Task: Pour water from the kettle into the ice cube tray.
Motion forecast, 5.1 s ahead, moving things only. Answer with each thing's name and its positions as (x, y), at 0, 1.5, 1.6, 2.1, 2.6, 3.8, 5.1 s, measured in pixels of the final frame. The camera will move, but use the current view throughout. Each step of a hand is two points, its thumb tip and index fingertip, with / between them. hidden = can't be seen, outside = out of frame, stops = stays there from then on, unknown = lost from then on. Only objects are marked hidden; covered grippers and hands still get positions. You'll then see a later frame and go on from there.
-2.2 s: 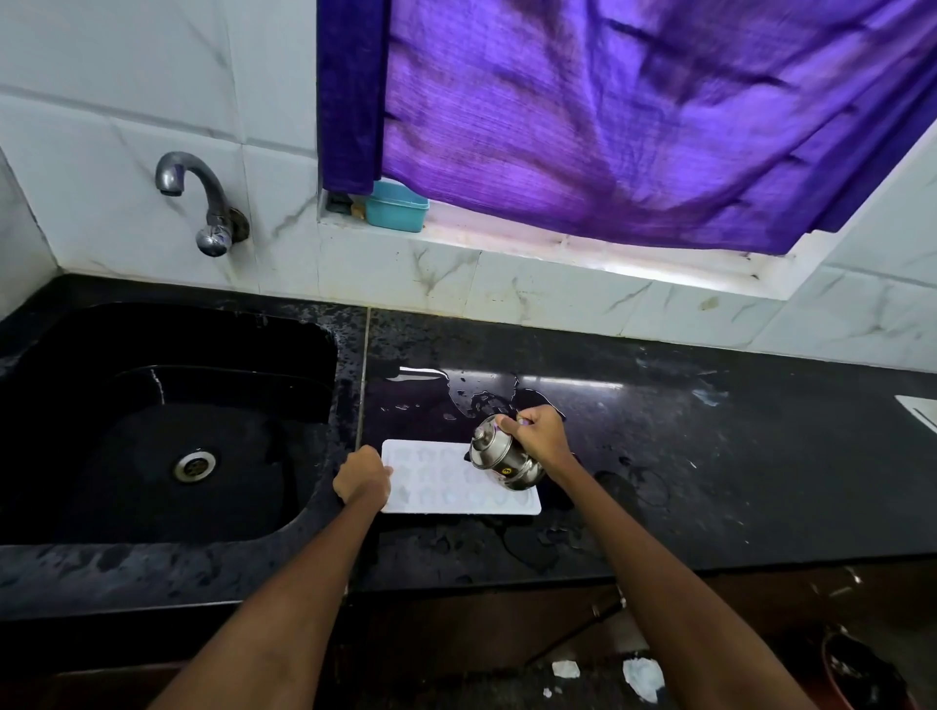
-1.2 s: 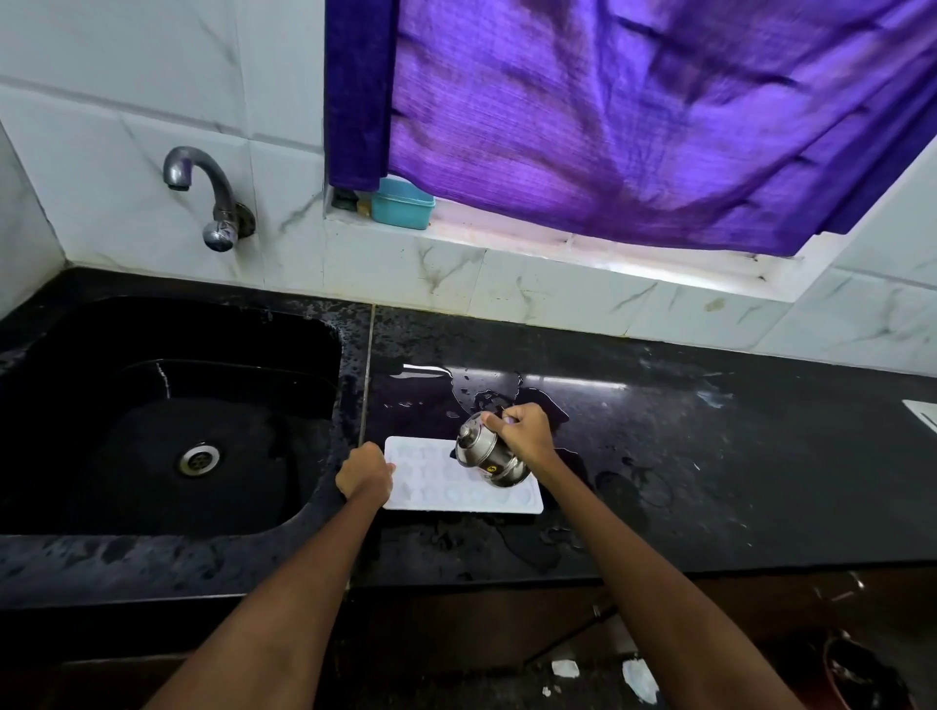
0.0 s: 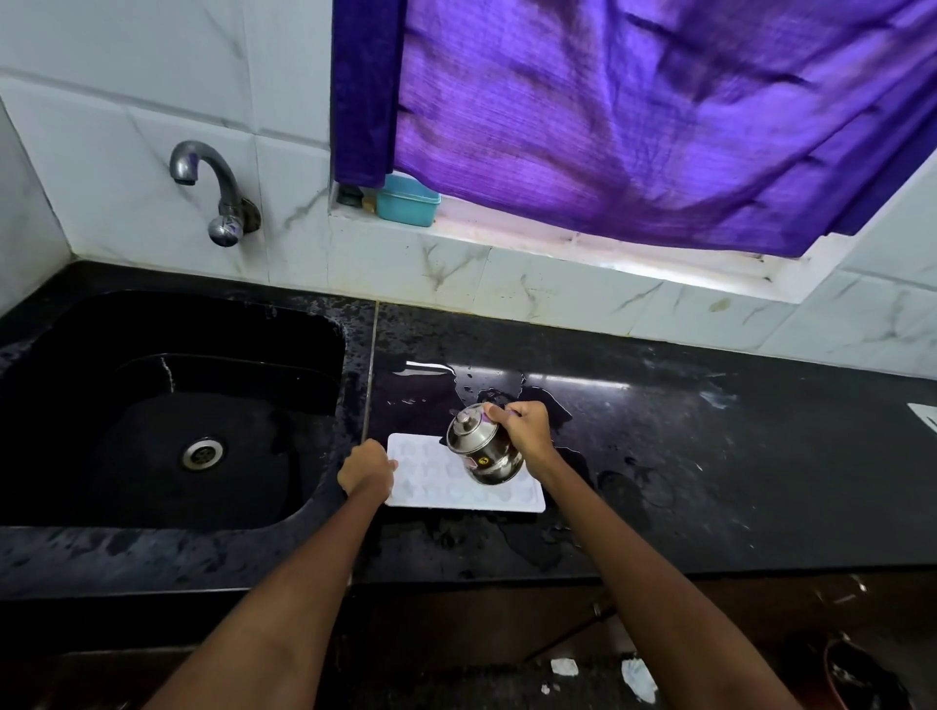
small steel kettle: (485, 445) (463, 444) (464, 445) (461, 466) (463, 467) (481, 471) (505, 474)
right hand: (485, 412)/(516, 426) (463, 411)/(493, 423) (464, 411)/(495, 423) (452, 429)/(487, 439) (453, 431)/(488, 440) (469, 436)/(503, 444) (495, 439)/(531, 448)

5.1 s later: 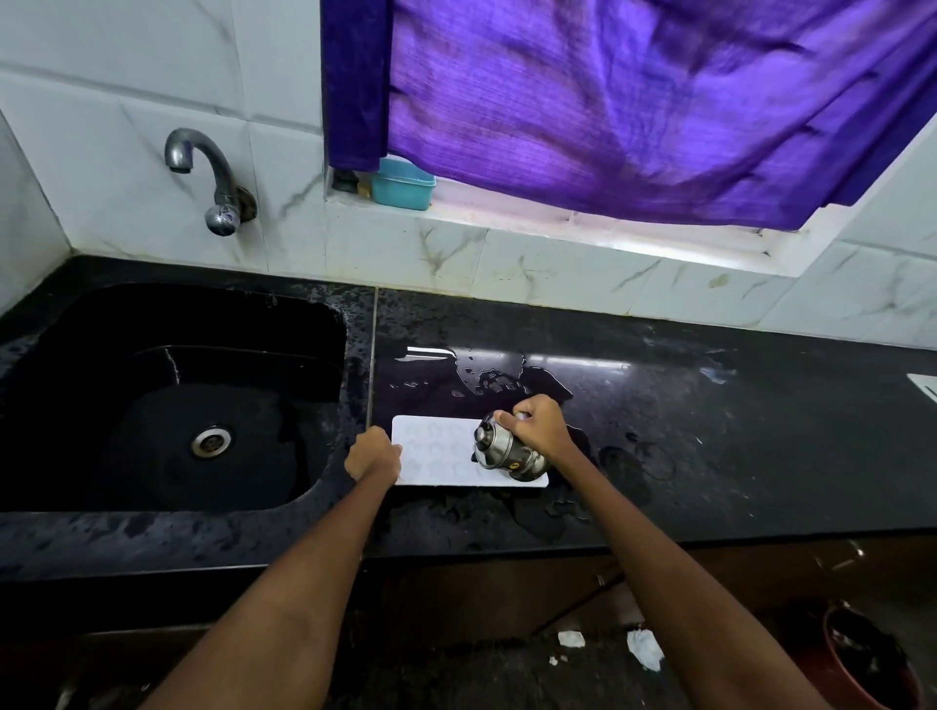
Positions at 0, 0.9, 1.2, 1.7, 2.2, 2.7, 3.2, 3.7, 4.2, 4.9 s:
small steel kettle: (508, 449) (514, 444) (529, 432) (528, 452) (531, 450) (549, 436) (553, 454) (553, 453) (563, 440) (575, 459)
right hand: (497, 417)/(532, 423) (509, 412)/(543, 422) (530, 401)/(558, 414) (519, 419)/(550, 428) (523, 417)/(553, 426) (547, 406)/(578, 418) (545, 421)/(575, 430) (544, 421)/(573, 431) (568, 410)/(593, 424) (572, 429)/(598, 438)

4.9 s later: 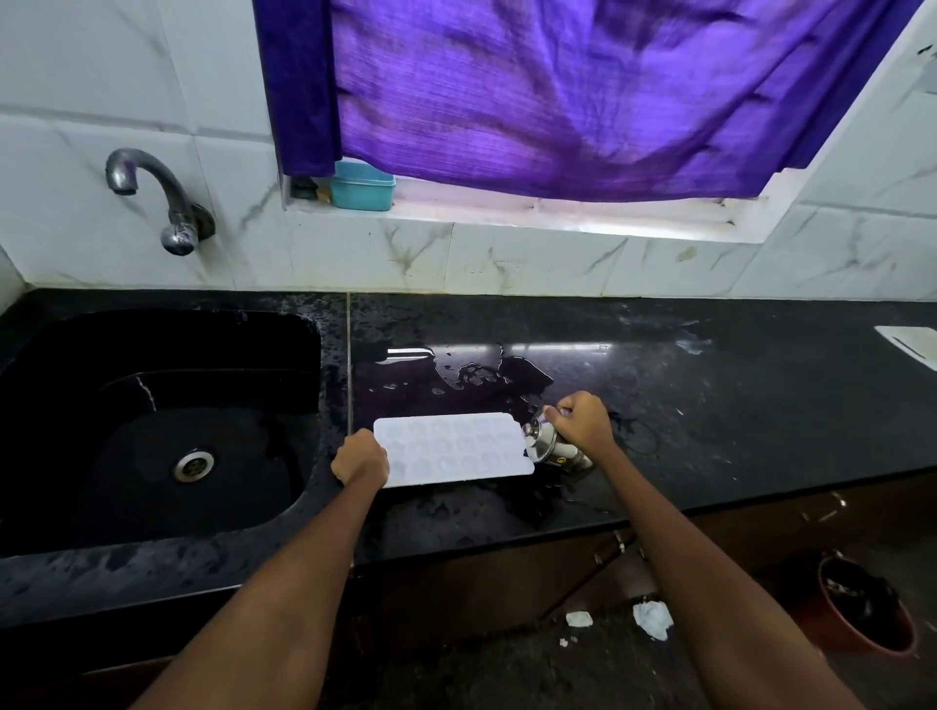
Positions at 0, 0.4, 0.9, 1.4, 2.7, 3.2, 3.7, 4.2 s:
small steel kettle: (556, 444) (557, 442) (553, 441) (545, 435) (554, 415) stops
right hand: (551, 414)/(575, 421) (552, 412)/(577, 423) (551, 407)/(574, 421) (545, 402)/(573, 413) (587, 405)/(597, 409) (544, 438)/(540, 441) (532, 445)/(526, 454) (527, 448)/(522, 445)

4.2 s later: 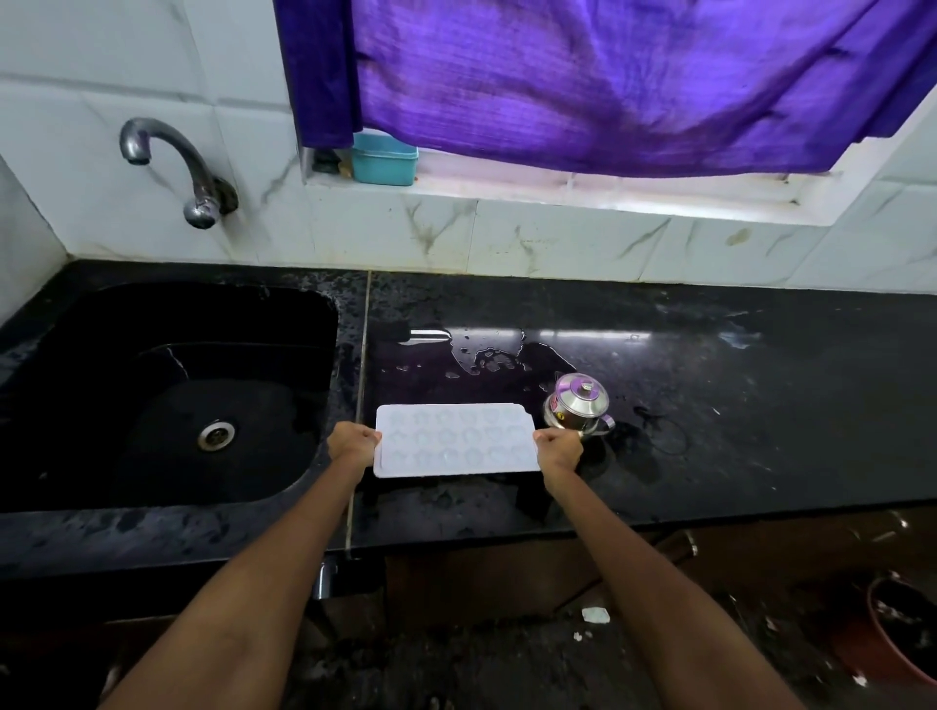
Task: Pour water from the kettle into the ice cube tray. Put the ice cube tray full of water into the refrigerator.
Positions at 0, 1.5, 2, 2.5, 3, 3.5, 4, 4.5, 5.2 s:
white ice cube tray: (455, 439) (593, 617) outside outside outside hidden hidden hidden hidden
left hand: (375, 438)/(373, 441) (508, 534)/(511, 525) (681, 709)/outside outside outside outside unknown
right hand: (539, 440)/(535, 437) outside outside outside unknown

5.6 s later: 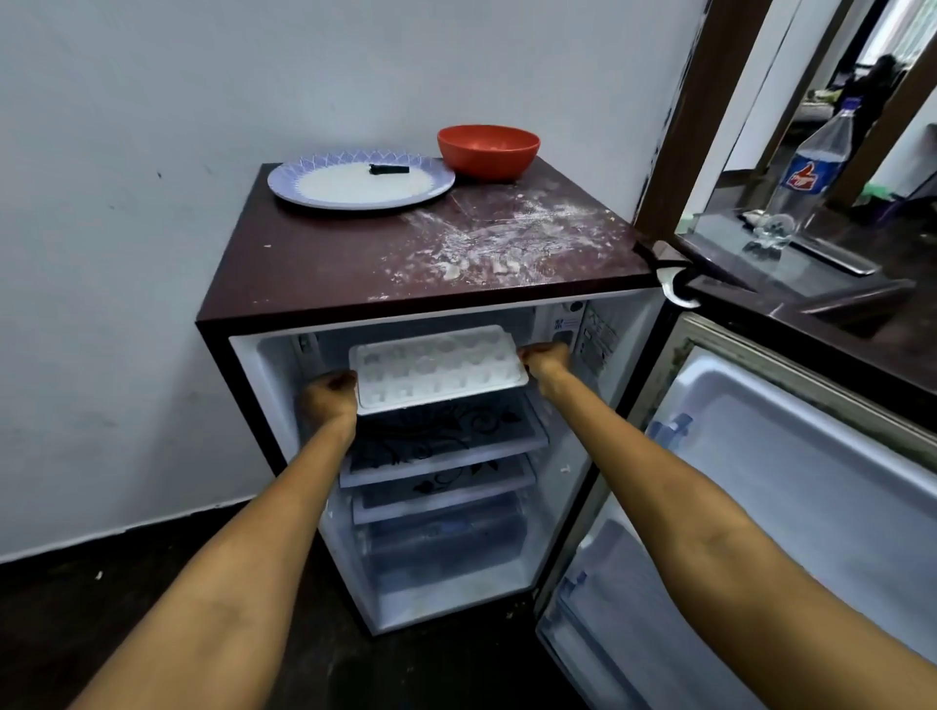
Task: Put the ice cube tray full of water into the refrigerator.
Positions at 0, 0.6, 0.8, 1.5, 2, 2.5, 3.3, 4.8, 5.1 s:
white ice cube tray: (438, 367) (430, 344) (429, 337) (428, 329) (421, 334) (421, 334) (421, 334) (421, 334) hidden
maroon refrigerator door: (783, 512) (783, 512) (783, 512) (783, 512) (783, 512) (783, 512) (728, 528) (543, 561) (511, 519)
left hand: (349, 377)/(352, 373) (345, 346)/(341, 346) (350, 339)/(357, 351) (355, 323)/(365, 338) (385, 384)/(377, 354) (522, 527)/(516, 486) outside outside outside
right hand: (529, 351)/(530, 349) (508, 328)/(511, 337) (502, 320)/(510, 324) (499, 307)/(505, 307) (510, 355)/(503, 340) (592, 520)/(582, 490) outside outside outside

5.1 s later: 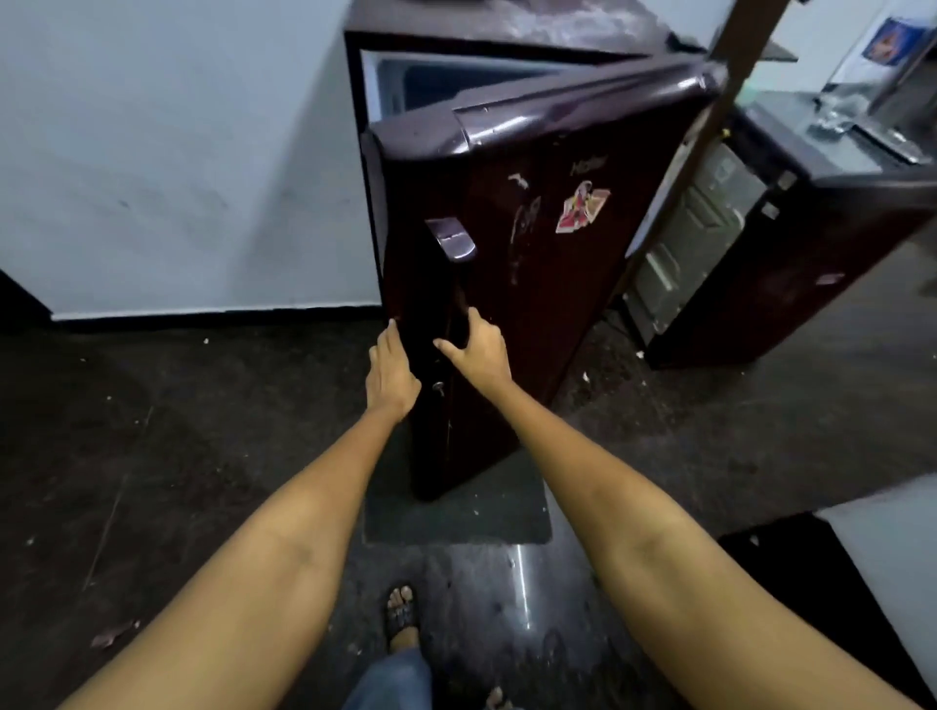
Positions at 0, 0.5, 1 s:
maroon refrigerator door: (527, 263) (514, 207) (526, 192)
left hand: (406, 372)/(387, 318) (371, 282)/(363, 236) (366, 273)/(361, 229)
right hand: (437, 341)/(460, 320) (385, 255)/(408, 243) (381, 243)/(405, 233)

